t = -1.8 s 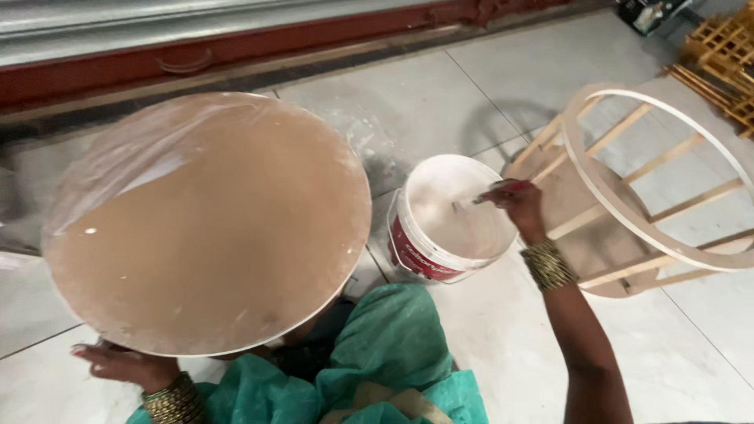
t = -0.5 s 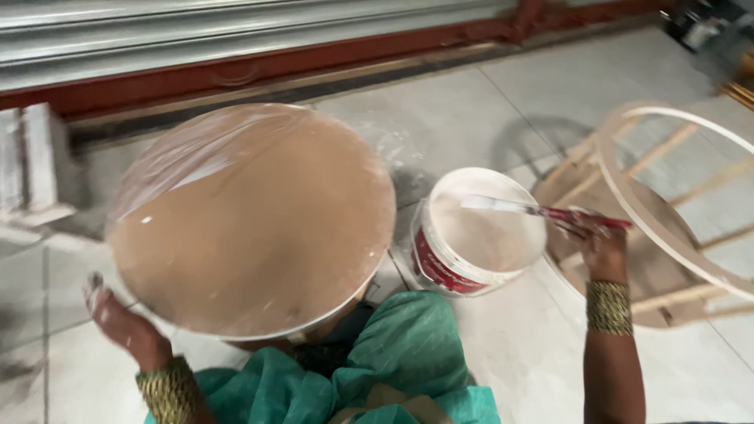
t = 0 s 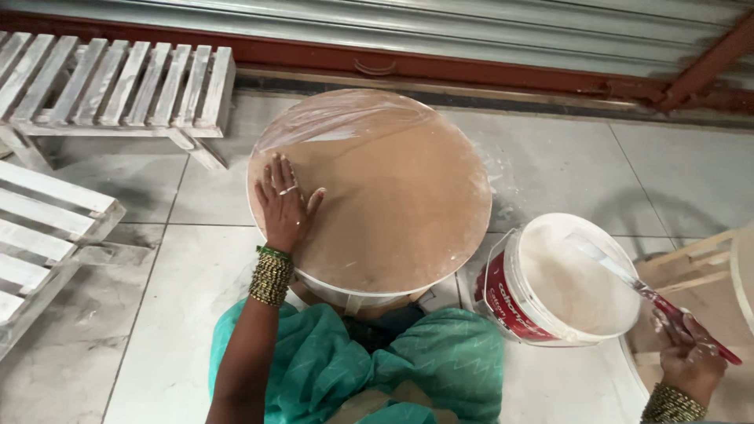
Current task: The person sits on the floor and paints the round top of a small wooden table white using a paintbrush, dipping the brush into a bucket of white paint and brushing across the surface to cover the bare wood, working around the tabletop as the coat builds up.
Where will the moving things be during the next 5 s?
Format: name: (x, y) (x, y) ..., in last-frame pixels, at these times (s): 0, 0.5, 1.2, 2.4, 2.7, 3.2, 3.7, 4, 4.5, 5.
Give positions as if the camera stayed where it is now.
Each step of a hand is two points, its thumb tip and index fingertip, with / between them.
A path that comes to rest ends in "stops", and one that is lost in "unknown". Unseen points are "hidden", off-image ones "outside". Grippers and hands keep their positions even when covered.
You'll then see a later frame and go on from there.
red-handled paintbrush: (648, 293) (568, 178) (454, 132) (414, 104) (481, 116) (442, 94) (404, 80) (491, 89) (401, 70) (490, 84)
left hand: (323, 191)/(283, 158) (316, 193)/(280, 163) (314, 190)/(278, 159) (339, 182)/(307, 152) (340, 180)/(308, 151) (340, 178)/(307, 151) (343, 175)/(309, 148) stops
right hand: (695, 312)/(684, 302) (615, 197)/(607, 190) (484, 126)/(487, 126) (440, 94)/(440, 94) (512, 97)/(514, 100) (442, 93)/(443, 89) (418, 67)/(429, 64) (502, 75)/(514, 76) (418, 58)/(427, 54) (506, 69)/(515, 72)

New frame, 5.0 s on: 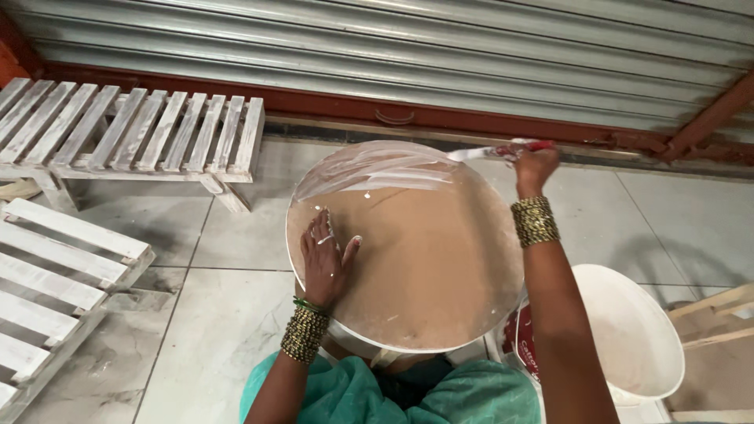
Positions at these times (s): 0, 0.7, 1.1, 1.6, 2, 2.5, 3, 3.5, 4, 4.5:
red-handled paintbrush: (501, 151) (482, 154) (555, 189) (450, 168) (363, 218) (476, 197) (391, 230) (435, 221) (442, 182) (377, 200)
left hand: (358, 242)/(326, 214) (356, 242)/(324, 214) (355, 244)/(321, 216) (355, 245)/(323, 216) (348, 238)/(313, 211) (348, 237)/(315, 210) (344, 238)/(310, 211) (345, 238)/(310, 212) (342, 236)/(307, 210) (377, 281)/(382, 270)
right hand: (516, 137)/(526, 139) (489, 141)/(495, 151) (565, 182)/(573, 187) (454, 175)/(451, 168) (380, 241)/(370, 230) (484, 209)/(476, 196) (409, 254)/(400, 245) (442, 246)/(432, 232) (443, 193)/(444, 184) (394, 212)/(390, 203)

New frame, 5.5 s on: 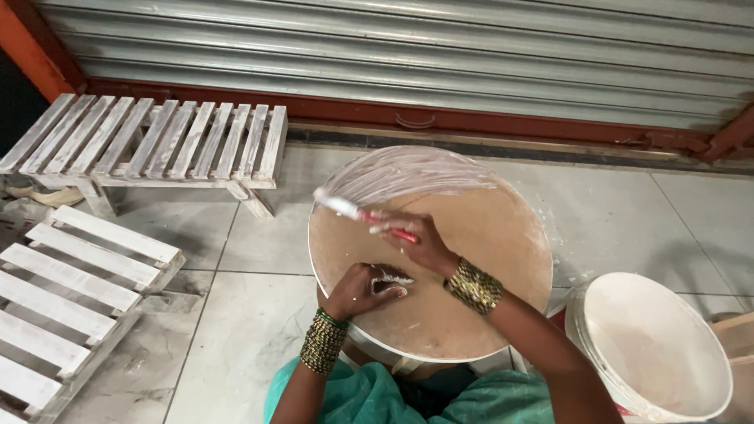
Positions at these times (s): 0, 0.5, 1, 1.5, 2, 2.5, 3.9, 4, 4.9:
red-handled paintbrush: (366, 217) (386, 200) (387, 193) (406, 165) (351, 212) (488, 165) (554, 169) (505, 170) (678, 256)
right hand: (385, 233)/(378, 223) (393, 218)/(388, 208) (394, 211)/(387, 200) (417, 175)/(406, 166) (369, 221)/(364, 210) (504, 157)/(510, 159) (558, 163)/(566, 162) (527, 166)/(539, 163) (698, 255)/(704, 255)

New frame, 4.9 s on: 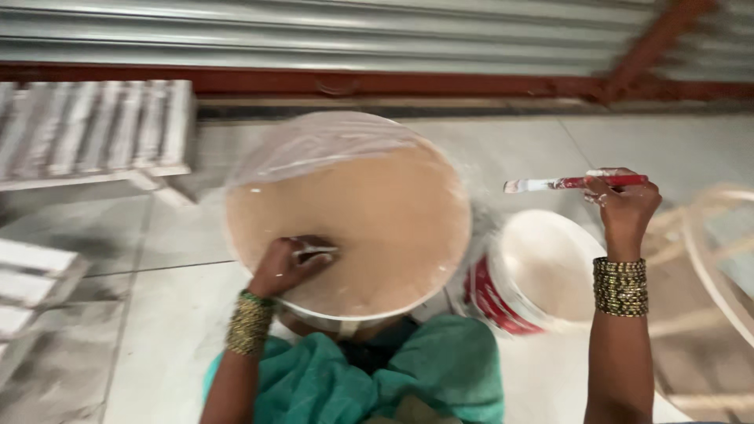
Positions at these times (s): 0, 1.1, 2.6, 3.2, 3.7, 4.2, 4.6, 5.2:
red-handled paintbrush: (574, 183) (527, 264) (573, 242) (318, 177) (333, 168) (395, 140) (288, 153) (341, 145)
left hand: (328, 259)/(332, 250) (361, 275)/(357, 246) (366, 283)/(363, 258) stops
right hand: (589, 179)/(593, 178) (535, 255)/(534, 250) (629, 274)/(616, 264) (360, 164)/(350, 163) (363, 157)/(358, 156) (421, 128)/(429, 124) (313, 136)/(314, 137) (361, 134)/(366, 131)

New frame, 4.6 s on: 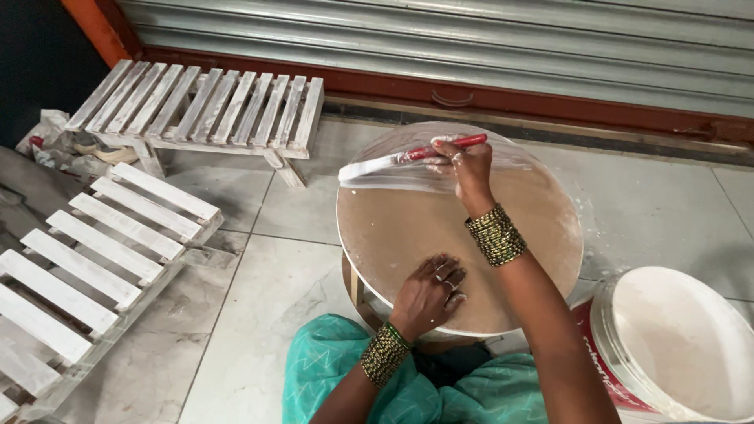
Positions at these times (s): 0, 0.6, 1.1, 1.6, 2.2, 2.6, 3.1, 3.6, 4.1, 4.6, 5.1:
red-handled paintbrush: (411, 155) (465, 156) (410, 165) (423, 169) (428, 163) (449, 153) (416, 158) (548, 160) (398, 157) (550, 141) (429, 154)
right hand: (439, 142)/(439, 143) (490, 147)/(494, 145) (436, 151)/(438, 153) (452, 158)/(453, 155) (454, 157)/(456, 154) (472, 144)/(481, 140) (443, 147)/(448, 144) (562, 148)/(570, 147) (414, 143)/(418, 140) (560, 126)/(561, 128) (446, 140)/(453, 140)

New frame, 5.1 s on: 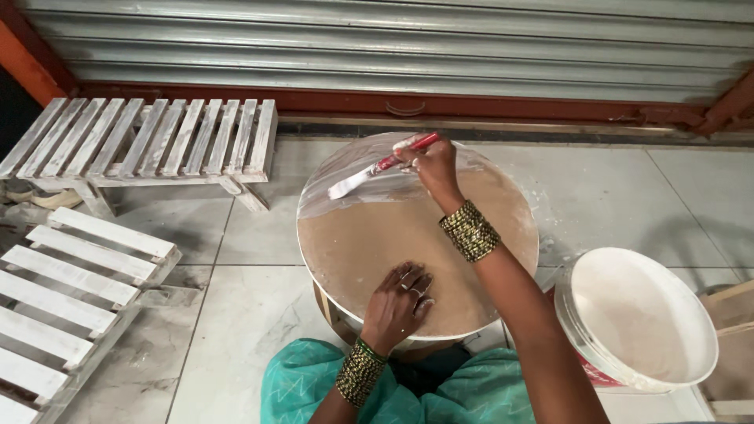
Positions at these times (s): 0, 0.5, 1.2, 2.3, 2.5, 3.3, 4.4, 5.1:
red-handled paintbrush: (383, 165) (555, 155) (443, 146) (581, 160) (509, 143) (387, 147) (344, 168) (445, 122)
right hand: (398, 150)/(404, 149) (568, 142)/(573, 145) (460, 133)/(466, 135) (587, 151)/(598, 153) (529, 139)/(536, 136) (403, 129)/(408, 125) (363, 151)/(364, 147) (462, 102)/(471, 103)

